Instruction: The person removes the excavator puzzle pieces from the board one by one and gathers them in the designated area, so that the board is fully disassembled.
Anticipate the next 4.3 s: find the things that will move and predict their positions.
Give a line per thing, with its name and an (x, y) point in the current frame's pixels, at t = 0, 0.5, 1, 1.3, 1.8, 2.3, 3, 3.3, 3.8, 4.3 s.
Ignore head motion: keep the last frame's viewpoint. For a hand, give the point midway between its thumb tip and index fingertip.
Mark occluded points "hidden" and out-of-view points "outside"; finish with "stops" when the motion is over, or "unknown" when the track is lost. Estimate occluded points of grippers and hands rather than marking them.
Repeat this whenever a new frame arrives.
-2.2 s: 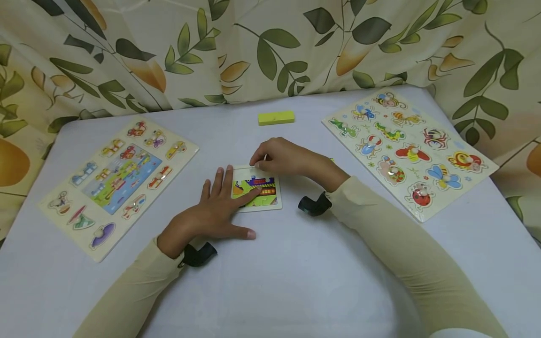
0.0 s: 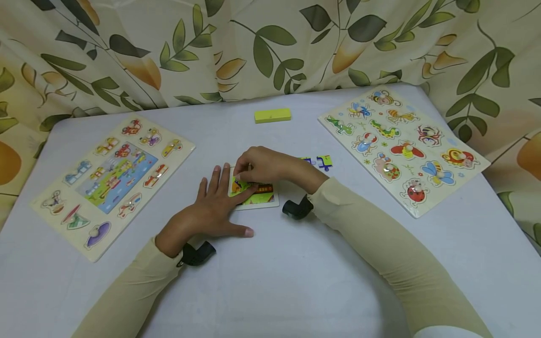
green and orange jigsaw piece: (238, 186) (239, 184) (242, 179) (250, 174) (263, 173) (276, 175) (287, 180) stops
right hand: (248, 179) (247, 178) (253, 171) (260, 169) (271, 166) (284, 168) (294, 174) stops

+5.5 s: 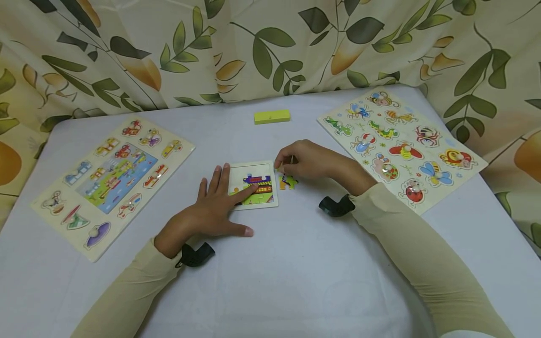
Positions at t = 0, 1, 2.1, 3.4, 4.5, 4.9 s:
right hand: (288, 171) (268, 171) (257, 172) stops

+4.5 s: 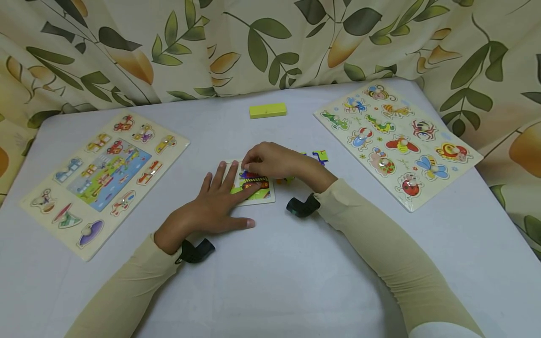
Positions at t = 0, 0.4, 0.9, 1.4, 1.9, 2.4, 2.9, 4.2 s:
purple and red jigsaw piece: (247, 177) (246, 176) (249, 173) (260, 164) (278, 166) (291, 174) (303, 175) (305, 175)
right hand: (254, 169) (255, 170) (257, 167) (269, 159) (286, 160) (300, 165) (310, 166) (312, 166)

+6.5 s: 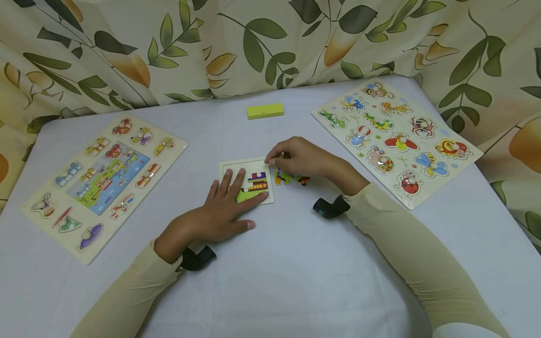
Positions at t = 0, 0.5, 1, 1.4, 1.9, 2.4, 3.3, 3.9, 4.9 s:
red and blue jigsaw piece with black track: (258, 178) (258, 178) (257, 179) (258, 179) (258, 179) (257, 179) (256, 178) (262, 174) (290, 169)
right hand: (278, 164) (271, 168) (266, 169) (265, 172) (265, 174) (265, 175) (264, 172) (269, 168) (299, 163)

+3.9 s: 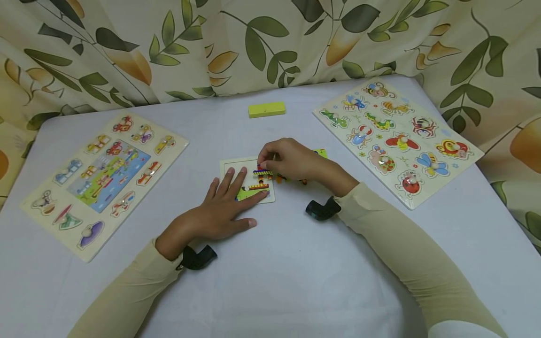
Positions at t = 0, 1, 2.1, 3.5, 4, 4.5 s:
red and blue jigsaw piece with black track: (264, 173) (292, 168) (321, 170) stops
right hand: (270, 167) (300, 162) (328, 165) (328, 161) (318, 160) (304, 159)

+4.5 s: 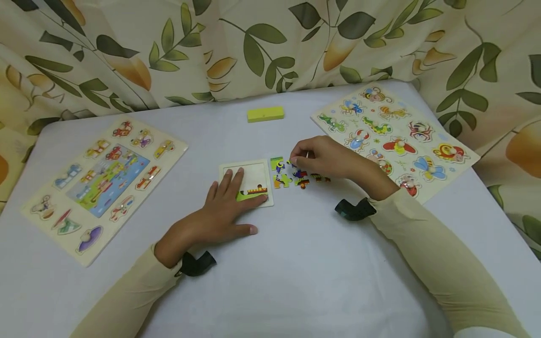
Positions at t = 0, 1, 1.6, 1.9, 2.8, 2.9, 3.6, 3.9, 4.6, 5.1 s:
green jigsaw piece with blue patch: hidden (231, 198) (231, 198) (231, 198) (231, 198) (231, 198) (231, 199) (231, 197) (240, 192) (252, 189)
left hand: (272, 212) (254, 213) (255, 218) unknown
right hand: (302, 163) (257, 175) (244, 179) (238, 181) (237, 187) (236, 186) (238, 192) (236, 190) (247, 183) (259, 180)

